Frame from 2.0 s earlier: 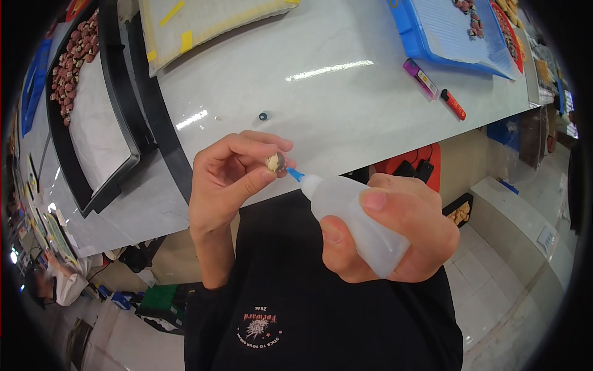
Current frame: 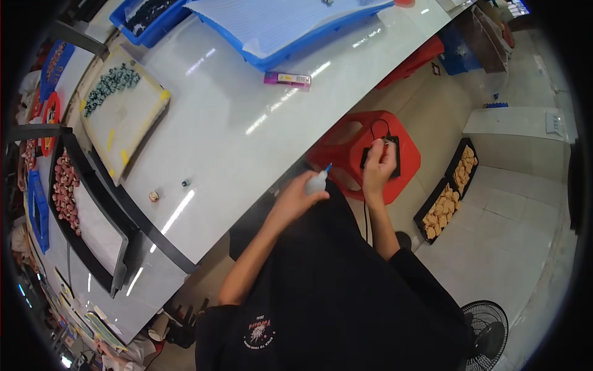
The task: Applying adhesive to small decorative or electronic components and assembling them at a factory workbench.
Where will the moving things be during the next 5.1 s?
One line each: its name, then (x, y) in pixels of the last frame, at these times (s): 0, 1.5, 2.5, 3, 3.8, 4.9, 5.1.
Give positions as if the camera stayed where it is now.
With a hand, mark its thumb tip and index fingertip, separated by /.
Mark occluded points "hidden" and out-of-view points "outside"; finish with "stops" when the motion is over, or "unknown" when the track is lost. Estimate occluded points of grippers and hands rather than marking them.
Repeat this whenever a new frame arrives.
white glue bottle with blue nozzle: (317, 183) (323, 161) (325, 158) (325, 159) (325, 157) (322, 153) (322, 153)
red lighter: (385, 146) hidden (346, 153) (345, 151) (348, 156) hidden hidden
left hand: (326, 198)/(316, 182) (324, 171)/(319, 160) (323, 168)/(319, 159) (323, 169)/(319, 160) (323, 168)/(320, 160) (324, 162)/(316, 154) (324, 162)/(316, 153)
right hand: (376, 139)/(374, 142) (341, 162)/(348, 173) (341, 153)/(346, 163) (341, 152)/(346, 162) (344, 156)/(348, 165) (341, 144)/(346, 158) (340, 144)/(345, 157)

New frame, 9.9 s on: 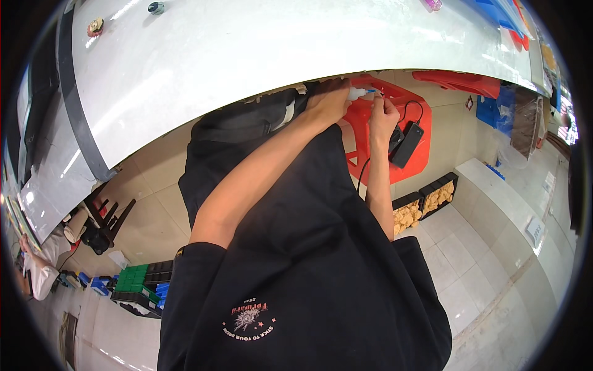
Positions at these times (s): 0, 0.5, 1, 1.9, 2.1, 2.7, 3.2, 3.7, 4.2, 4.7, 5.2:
white glue bottle with blue nozzle: (354, 94) (354, 94) (354, 94) (353, 93) (342, 93) (337, 92) (373, 132) (392, 130) (349, 135) (379, 149) (291, 172)
red lighter: (382, 97) (381, 98) (380, 98) (412, 136) (426, 98) (383, 9) stops
pink and cream figurine head: (95, 28) (95, 28) (95, 28) (95, 28) (95, 28) (95, 28) (95, 28) (95, 28) (98, 34) (82, 94) (126, 138)
left hand: (349, 103)/(346, 90) (349, 103)/(346, 90) (348, 103)/(346, 89) (352, 103)/(348, 89) (343, 103)/(342, 84) (346, 108)/(347, 88) (370, 146)/(375, 98) (125, 49)/(84, 8) (92, 49)/(92, 25) (80, 103)/(74, 74) (135, 156)/(119, 110)
right hand: (377, 96)/(372, 108) (377, 95)/(373, 108) (376, 95)/(372, 108) (415, 136)/(412, 131) (431, 92)/(441, 82) (411, 95)/(436, 94) (366, 148)/(377, 118) (396, 145)/(399, 117) (349, 147)/(355, 124) (370, 167)/(380, 132) (281, 199)/(296, 128)

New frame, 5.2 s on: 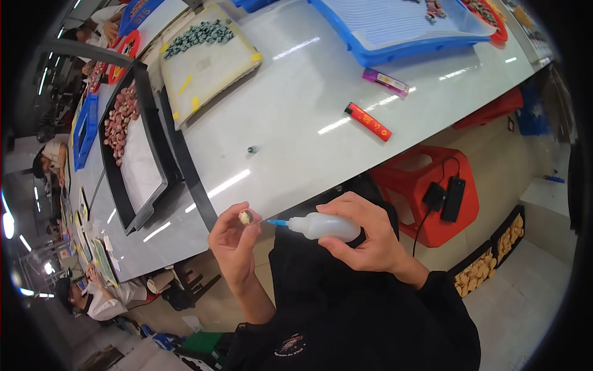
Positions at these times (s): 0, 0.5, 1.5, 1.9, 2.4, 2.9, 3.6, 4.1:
white glue bottle with blue nozzle: (326, 227) (320, 227) (324, 211) (330, 214) (329, 228) (327, 201) (324, 170) (308, 142)
pink and cream figurine head: (246, 217) (251, 220) (267, 219) (267, 219) (272, 220) (273, 219) (241, 206) (234, 186)
left hand: (253, 226)/(243, 203) (256, 228)/(244, 206) (269, 225)/(263, 200) (270, 228)/(266, 201) (273, 228)/(272, 205) (273, 228)/(273, 205) (238, 208)/(240, 189) (234, 193)/(235, 174)
right hand: (326, 242)/(323, 209) (318, 238)/(311, 206) (307, 226)/(317, 184) (311, 227)/(328, 185) (310, 236)/(323, 198) unknown

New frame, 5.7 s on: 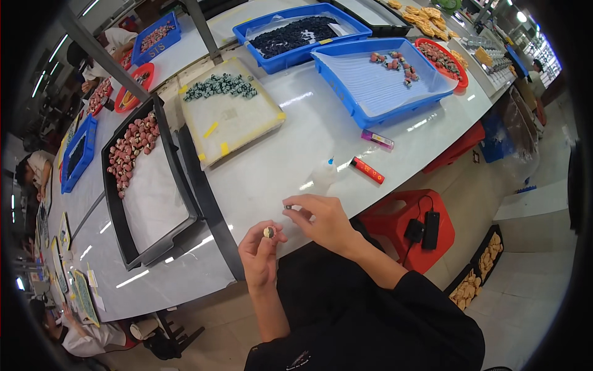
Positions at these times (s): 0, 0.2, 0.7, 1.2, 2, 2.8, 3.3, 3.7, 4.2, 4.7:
pink and cream figurine head: (270, 232) (284, 238) (316, 249) (333, 253) (343, 239) (350, 242) (359, 231) (346, 233) (377, 157) (388, 71)
small teal figurine body: (288, 207) (305, 229) (330, 247) (341, 253) (347, 240) (352, 250) (359, 238) (345, 238) (377, 137) (390, 67)
left hand: (265, 238)/(269, 221) (282, 244)/(284, 226) (317, 257)/(314, 239) (332, 263)/(327, 242) (344, 250)/(340, 231) (344, 242)/(345, 233) (349, 229)/(355, 221) (336, 229)/(340, 229) (259, 236)/(261, 235) (170, 227)/(173, 227)
right hand: (290, 211)/(290, 202) (310, 236)/(305, 223) (335, 250)/(339, 241) (351, 255)/(351, 248) (352, 248)/(359, 239) (357, 257)/(353, 227) (364, 246)/(363, 222) (348, 250)/(343, 224) (373, 168)/(373, 153) (395, 95)/(403, 85)

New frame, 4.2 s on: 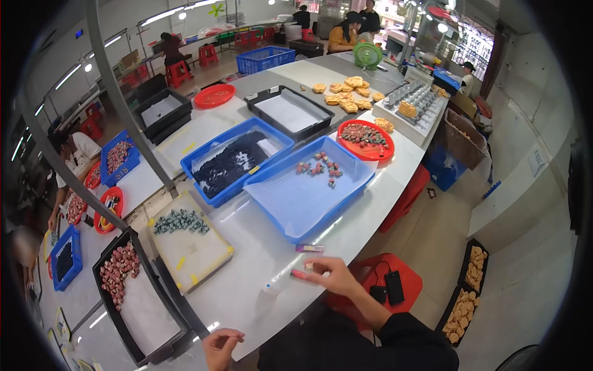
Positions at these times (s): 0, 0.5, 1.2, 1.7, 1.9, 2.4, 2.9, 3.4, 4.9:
white glue bottle with blue nozzle: (272, 289) (272, 289) (272, 289) (287, 284) (288, 283) (292, 285) (298, 288) (300, 296) (276, 311)
pink and cream figurine head: (309, 266) (312, 183) stops
small teal figurine body: (305, 251) (312, 179) stops
small teal figurine body: hidden hidden hidden hidden hidden (226, 293) (247, 301) stops
left hand: (235, 338)/(235, 337) (170, 336)/(172, 336) (141, 275)/(135, 274) (168, 235)/(167, 231) (176, 231)/(172, 231) (223, 296)/(220, 293) (251, 320)/(244, 310) (251, 312)/(247, 300) (242, 321)/(241, 311)
right hand: (306, 277)/(305, 266) (318, 207)/(325, 194) (276, 292)/(273, 276) (285, 289)/(288, 279) (284, 289)/(288, 278) (284, 293)/(291, 276) (296, 296)/(300, 277) (300, 306)/(301, 286) (280, 322)/(276, 298)

